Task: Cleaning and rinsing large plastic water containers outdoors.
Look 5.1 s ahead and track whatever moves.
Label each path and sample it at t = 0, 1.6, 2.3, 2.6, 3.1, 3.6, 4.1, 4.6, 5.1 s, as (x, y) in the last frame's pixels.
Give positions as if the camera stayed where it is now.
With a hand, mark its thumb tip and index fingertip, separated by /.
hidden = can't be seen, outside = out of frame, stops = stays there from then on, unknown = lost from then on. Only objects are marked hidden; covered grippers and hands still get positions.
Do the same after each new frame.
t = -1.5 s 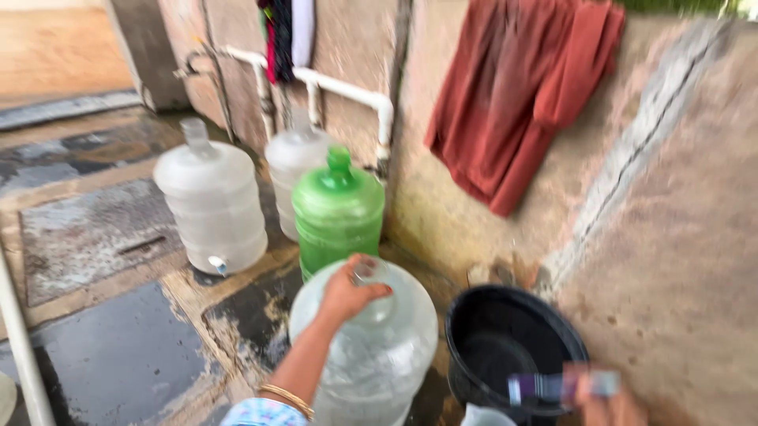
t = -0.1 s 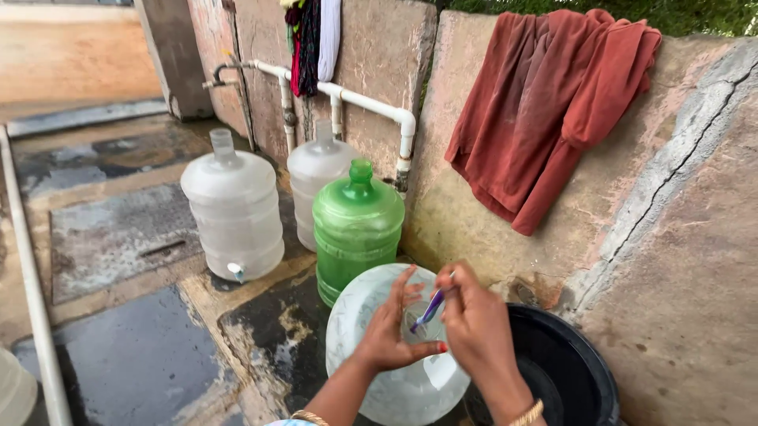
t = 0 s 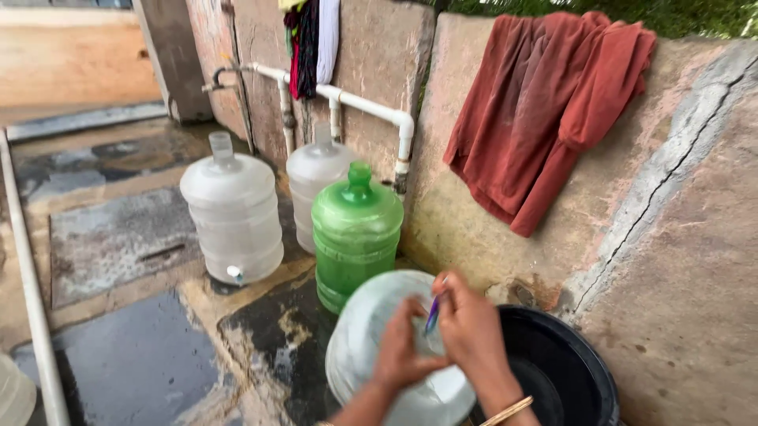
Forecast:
large clear plastic water jug: (393, 353) (390, 348) (392, 330) (390, 334) (380, 338) (369, 348) (364, 346) (365, 337) (364, 358)
blue scrub pad: hidden hidden hidden outside (467, 309) (405, 319) (416, 321) (416, 308) (392, 302)
left hand: (455, 357)/(421, 290) (419, 311)/(408, 276) (409, 308)/(398, 283) (406, 312)/(395, 285) (406, 306)/(383, 279) (402, 289)/(378, 274) (378, 273)/(361, 264) (362, 286)/(355, 275) (372, 293)/(367, 287)

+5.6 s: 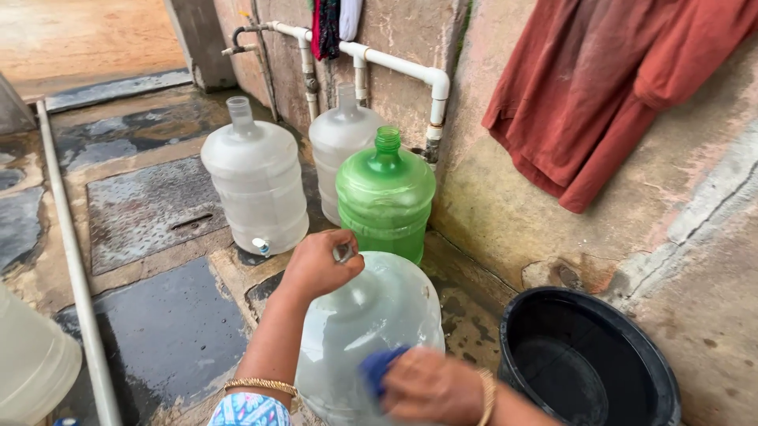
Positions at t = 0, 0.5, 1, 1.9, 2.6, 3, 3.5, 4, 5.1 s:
large clear plastic water jug: (370, 343) (374, 336) (400, 353) (406, 358) (392, 339) (384, 338) (381, 334) (383, 330) (416, 344)
blue scrub pad: (381, 368) (382, 387) (452, 291) (451, 283) (370, 261) (374, 269) (371, 271) (367, 267) (405, 273)
left hand: (359, 260)/(350, 253) (365, 253)/(357, 245) (369, 249)/(359, 249) (375, 251)/(358, 250) (355, 272)/(305, 252) (358, 278)/(309, 252) (355, 282)/(304, 258) (351, 281)/(297, 258) (390, 283)/(342, 241)
right hand: (404, 401)/(391, 397) (402, 399)/(388, 391) (462, 302)/(453, 280) (452, 290)/(448, 280) outside outside outside outside outside

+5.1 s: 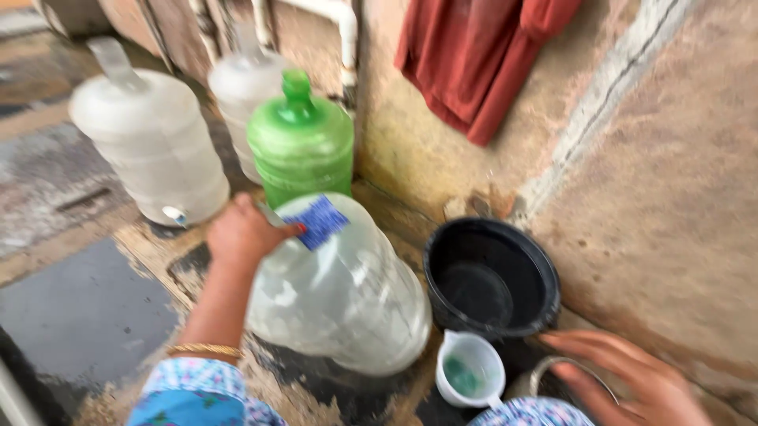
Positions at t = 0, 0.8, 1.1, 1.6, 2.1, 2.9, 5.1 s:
large clear plastic water jug: (336, 286) (341, 266) (319, 258) (325, 254) (297, 257) (313, 316) (326, 285)
blue scrub pad: (319, 222) (340, 223) (349, 223) (323, 270) (338, 277) (363, 289) (375, 299)
left hand: (304, 234)/(248, 199) (328, 213)/(293, 206) (320, 203)/(293, 205) (305, 205)/(288, 203) (250, 212)/(236, 206) (262, 234)/(249, 223) (278, 227)/(264, 217)

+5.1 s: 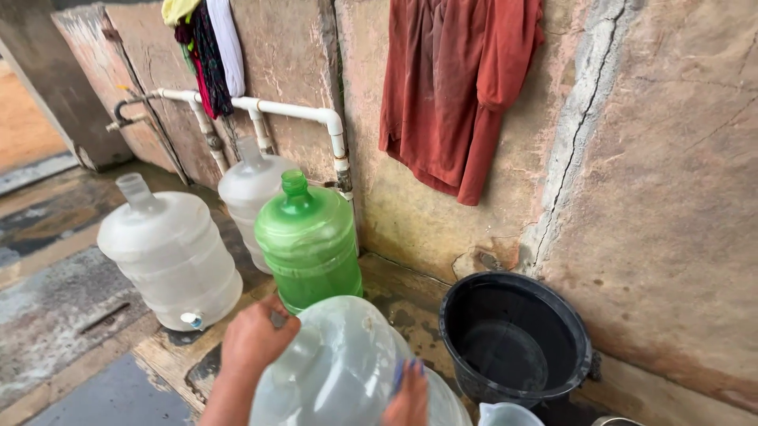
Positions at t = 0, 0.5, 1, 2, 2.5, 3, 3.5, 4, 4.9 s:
large clear plastic water jug: (349, 376) (330, 379) (311, 382) (306, 391) (309, 387) (318, 387) (315, 383) (317, 375) (312, 383)
blue scrub pad: (405, 374) (422, 381) (415, 385) (422, 390) (416, 386) (410, 382) (403, 377) (354, 395) (370, 318)
left hand: (295, 323)/(281, 315) (263, 333)/(249, 325) (233, 336)/(217, 339) (226, 342)/(212, 338) (233, 334)/(218, 333) (244, 338)/(207, 329) (241, 337)/(206, 330) (255, 327)/(233, 316) (282, 319)/(265, 310)
right hand: (402, 376)/(401, 371) (371, 387)/(384, 354) outside/(398, 398) (417, 386)/(414, 396) unknown

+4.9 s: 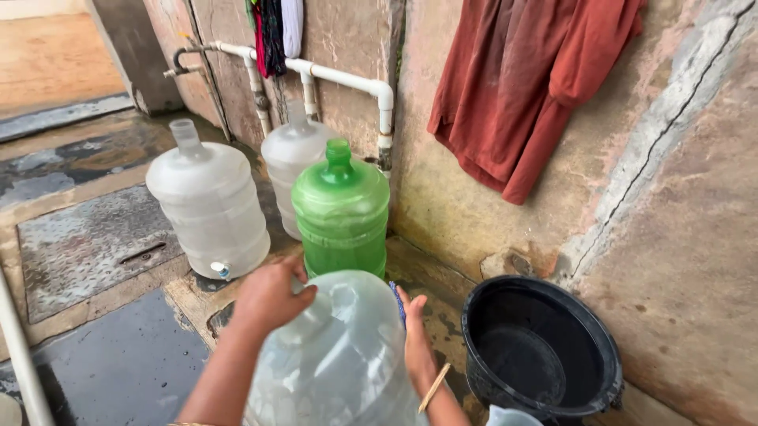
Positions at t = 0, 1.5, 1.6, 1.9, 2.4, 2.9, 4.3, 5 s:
blue scrub pad: (398, 304) (405, 329) (406, 329) (388, 348) (389, 356) (412, 355) (449, 400) (436, 378)
left hand: (313, 290)/(297, 278) (310, 287)/(297, 277) (309, 287)/(296, 277) (300, 294)/(287, 283) (290, 301)/(276, 291) (292, 303)/(279, 293) (271, 308)/(258, 301) (258, 310)/(241, 308)
right hand: (418, 303)/(392, 291) (388, 361)/(415, 327) (399, 357)/(424, 322) (392, 374)/(404, 336) (395, 371)/(404, 343) (412, 402)/(414, 383) (441, 389)/(444, 394) (442, 381)/(440, 385)

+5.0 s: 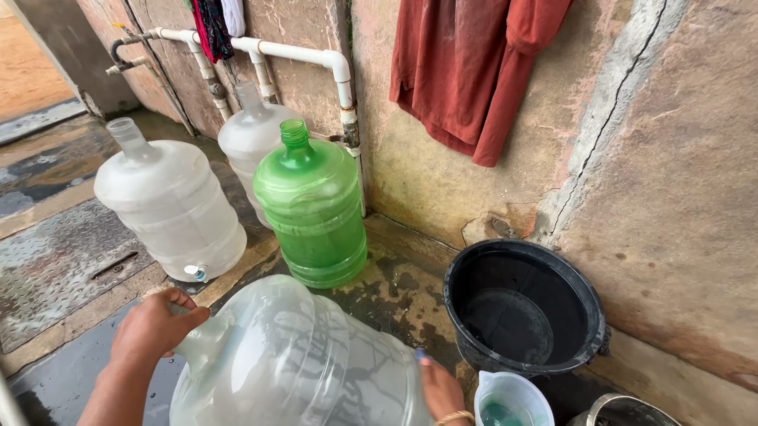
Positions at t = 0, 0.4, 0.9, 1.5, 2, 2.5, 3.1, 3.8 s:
blue scrub pad: (420, 355) (414, 368) (425, 372) (418, 363) (415, 362) (405, 349) (405, 347) (316, 310)
left hand: (209, 317)/(191, 318) (210, 315)/(192, 313) (210, 311)/(193, 306) (212, 306)/(193, 303) (218, 308)/(195, 304) (233, 313)/(213, 305) (227, 313)/(205, 307) (238, 298)/(221, 297)
right hand: (426, 358)/(426, 360) (402, 370)/(418, 366) (407, 376)/(428, 375) (417, 369)/(427, 364) (401, 375)/(411, 361) (402, 351)/(410, 357) (413, 361)/(398, 341) (300, 361)/(301, 325)

